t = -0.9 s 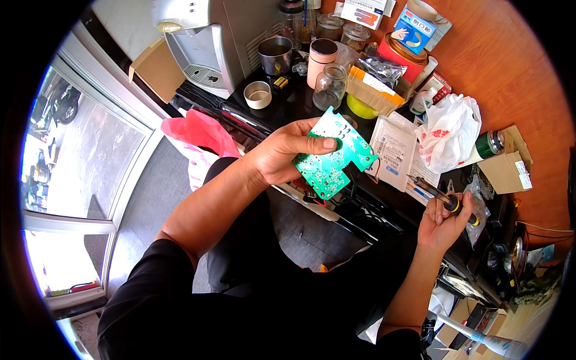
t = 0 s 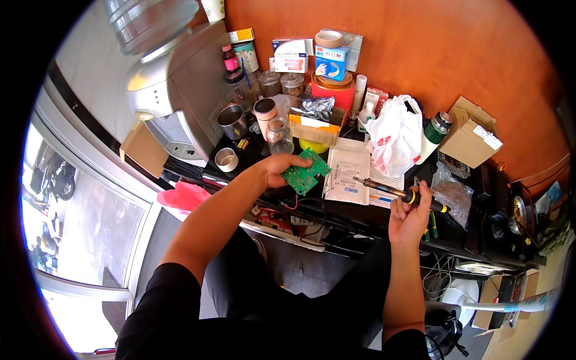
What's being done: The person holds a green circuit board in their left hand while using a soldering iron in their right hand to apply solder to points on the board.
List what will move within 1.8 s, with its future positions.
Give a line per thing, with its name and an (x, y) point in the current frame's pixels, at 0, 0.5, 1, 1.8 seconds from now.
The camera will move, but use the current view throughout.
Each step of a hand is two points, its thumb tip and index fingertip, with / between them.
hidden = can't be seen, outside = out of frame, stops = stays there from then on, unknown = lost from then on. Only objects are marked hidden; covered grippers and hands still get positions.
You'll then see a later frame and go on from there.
left hand: (309, 163)/(315, 164) (315, 166)/(318, 166) (317, 170)/(314, 155) (284, 163)/(281, 148)

